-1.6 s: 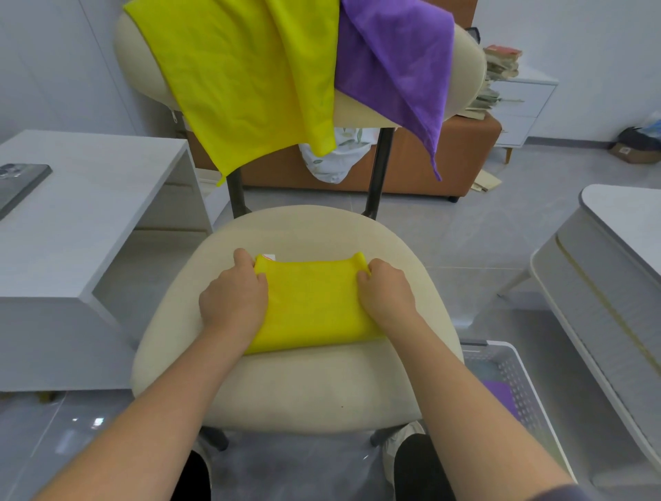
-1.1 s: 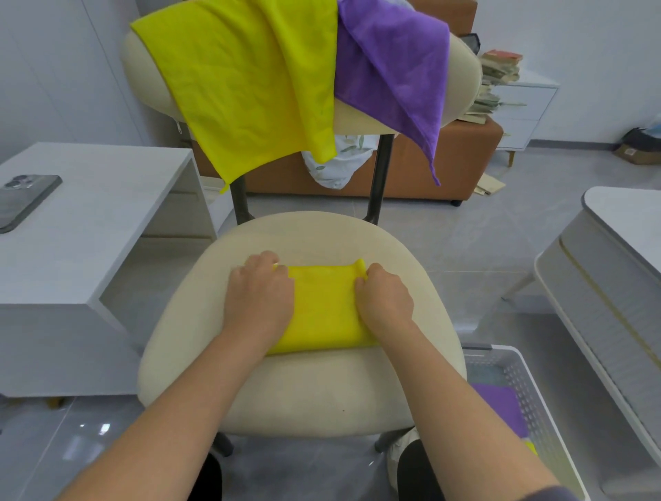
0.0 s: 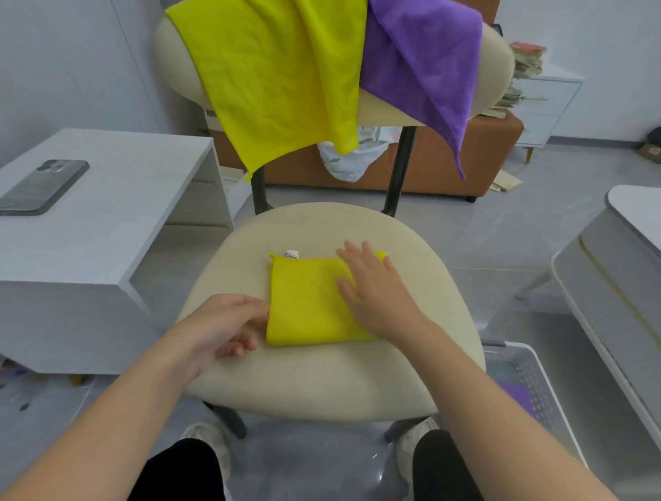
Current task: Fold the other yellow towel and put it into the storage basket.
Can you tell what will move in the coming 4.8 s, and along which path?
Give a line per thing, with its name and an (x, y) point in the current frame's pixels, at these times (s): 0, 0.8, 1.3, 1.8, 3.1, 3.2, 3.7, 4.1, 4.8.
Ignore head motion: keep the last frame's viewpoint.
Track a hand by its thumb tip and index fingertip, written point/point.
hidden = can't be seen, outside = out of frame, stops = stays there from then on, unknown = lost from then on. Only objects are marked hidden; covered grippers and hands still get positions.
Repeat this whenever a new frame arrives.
yellow towel: (325, 300) (332, 301) (336, 291) (343, 301) (326, 315) (327, 317) (331, 314) (320, 315) (328, 308)
left hand: (268, 307)/(273, 315) (285, 314)/(275, 321) (321, 293)/(296, 259) (323, 304)/(312, 261) (313, 286)/(325, 263) (313, 291)/(325, 264) (322, 296)/(325, 252) (344, 314)/(352, 272) (324, 287)/(322, 261)
right hand: (339, 275)/(340, 246) (321, 294)/(326, 264) (415, 281)/(405, 282) (400, 316)/(393, 339) (347, 294)/(313, 291) (346, 299)/(311, 301) (409, 306)/(409, 326) (364, 303)/(379, 267) (372, 312)/(374, 279)

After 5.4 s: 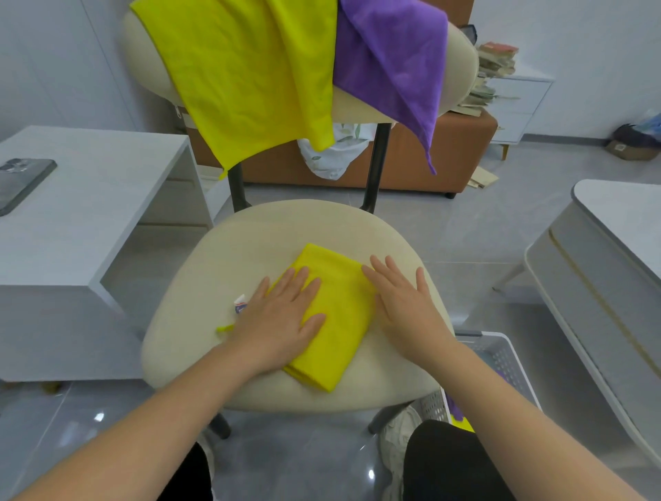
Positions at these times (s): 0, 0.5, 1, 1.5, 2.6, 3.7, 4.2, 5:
yellow towel: (308, 315) (313, 309) (311, 302) (317, 301) (326, 322) (328, 342) (330, 308) (326, 301)
left hand: (329, 316)/(318, 274) (319, 355)/(324, 293) (318, 345)/(318, 338) (253, 298)/(274, 284) (313, 384)/(322, 322) (280, 383)/(312, 343) (293, 324)/(282, 328) (278, 280)/(276, 270)
right hand: (377, 291)/(362, 262) (375, 319)/(347, 283) (374, 335)/(341, 291) (348, 337)/(328, 312) (357, 368)/(336, 313) (364, 390)/(346, 336) (376, 310)/(369, 316) (373, 279)/(378, 265)

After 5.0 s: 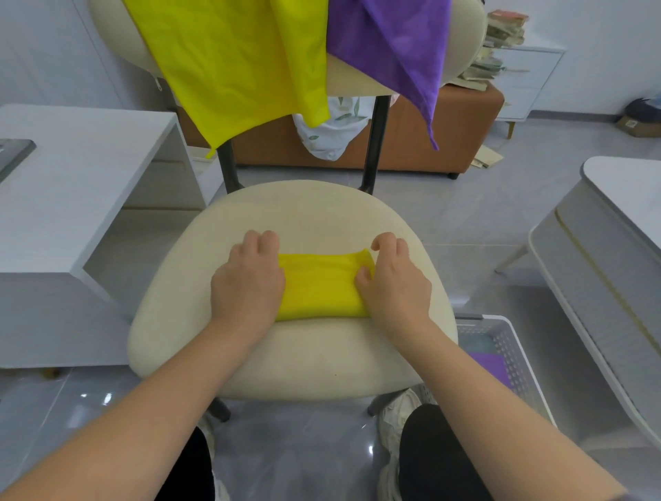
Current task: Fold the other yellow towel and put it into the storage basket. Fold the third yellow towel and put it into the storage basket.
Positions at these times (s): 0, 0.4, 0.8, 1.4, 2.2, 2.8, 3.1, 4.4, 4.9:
yellow towel: (320, 286) (320, 285) (328, 287) (328, 271) (502, 350) (463, 337) (461, 340) (478, 343) (478, 343)
left hand: (269, 265)/(267, 254) (323, 304)/(297, 282) (325, 321)/(307, 260) (286, 284)/(296, 267) (474, 338)/(459, 329) (440, 338)/(429, 327) (435, 337)/(424, 331) (475, 331)/(474, 300) (401, 225)/(405, 192)
right hand: (370, 264)/(375, 249) (325, 296)/(333, 262) (352, 311)/(349, 262) (375, 280)/(362, 258) (546, 348)/(543, 361) (495, 340)/(492, 342) (493, 345)/(495, 343) (510, 329)/(498, 321) (458, 230)/(449, 205)

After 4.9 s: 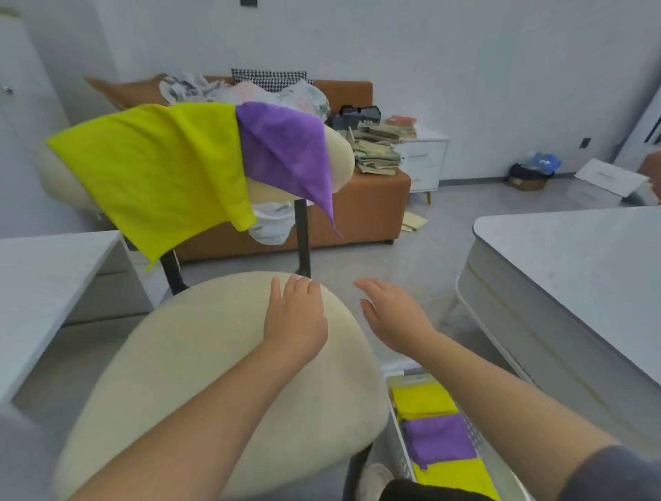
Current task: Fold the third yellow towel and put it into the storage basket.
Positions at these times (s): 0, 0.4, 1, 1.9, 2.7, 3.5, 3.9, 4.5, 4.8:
yellow towel: (165, 170) (165, 170) (171, 180) (222, 332) (262, 350) (263, 354) (272, 351) (268, 378) (273, 386)
left hand: (315, 302)/(316, 274) (234, 244)/(230, 230) (213, 177)/(210, 182) (236, 351)/(230, 366) (218, 377)/(213, 366) (223, 396)/(203, 410) (210, 392)/(206, 377) (208, 380)/(184, 411) (232, 319)/(211, 305)
right hand: (364, 298)/(355, 278) (270, 234)/(263, 222) (267, 182)/(256, 159) (256, 333)/(254, 326) (329, 325)/(310, 302) (278, 352)/(278, 330) (279, 348)/(293, 321) (275, 350)/(285, 331) (266, 314)/(276, 293)

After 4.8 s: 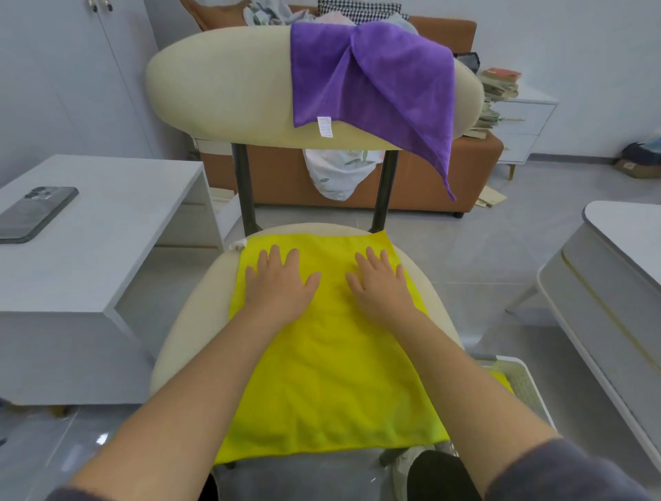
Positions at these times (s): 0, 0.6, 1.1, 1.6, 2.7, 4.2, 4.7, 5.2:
yellow towel: (325, 341) (326, 322) (322, 314) (320, 309) (317, 295) (319, 309) (317, 306) (324, 303)
left hand: (316, 272)/(294, 253) (300, 249)/(291, 235) (291, 365)/(286, 364) (303, 382)/(294, 380) (209, 336)/(221, 331) (232, 250)/(232, 253) (235, 245)/(228, 254) (259, 238)/(251, 227)
right hand: (349, 273)/(358, 252) (349, 248)/(362, 231) (341, 351)/(338, 335) (322, 405)/(326, 350) (419, 340)/(399, 328) (395, 262)/(395, 274) (400, 256)/(396, 267) (390, 244)/(392, 233)

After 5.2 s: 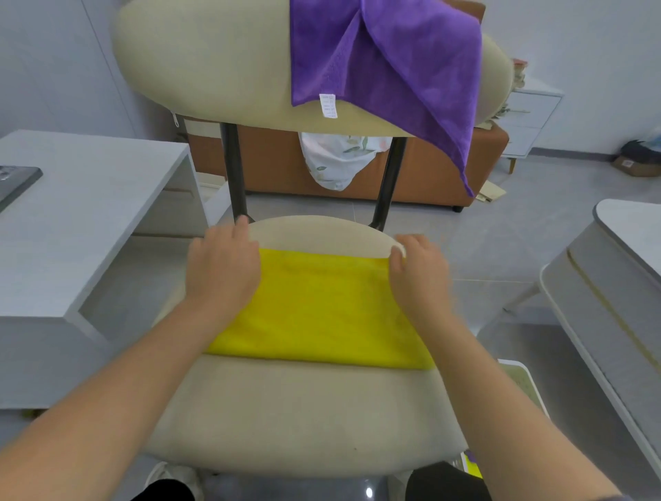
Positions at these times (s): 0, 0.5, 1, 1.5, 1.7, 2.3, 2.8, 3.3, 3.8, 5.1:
yellow towel: (322, 308) (324, 308) (325, 329) (312, 335) (313, 336) (316, 339) (328, 342) (323, 395) (322, 370) (321, 342)
left hand: (249, 233)/(241, 220) (305, 289)/(299, 255) (301, 308)/(276, 284) (303, 356)/(277, 307) (302, 371)/(300, 342) (339, 435)/(325, 431) (224, 413)/(261, 382) (260, 384)/(260, 369) (250, 328)/(261, 338) (276, 305)/(259, 312)
right hand: (398, 243)/(399, 231) (356, 277)/(367, 255) (353, 317)/(362, 284) (365, 313)/(368, 279) (363, 330)/(356, 295) (348, 438)/(330, 389) (372, 422)/(341, 395) (411, 391)/(395, 398) (387, 333)/(377, 346) (387, 306)/(376, 306)

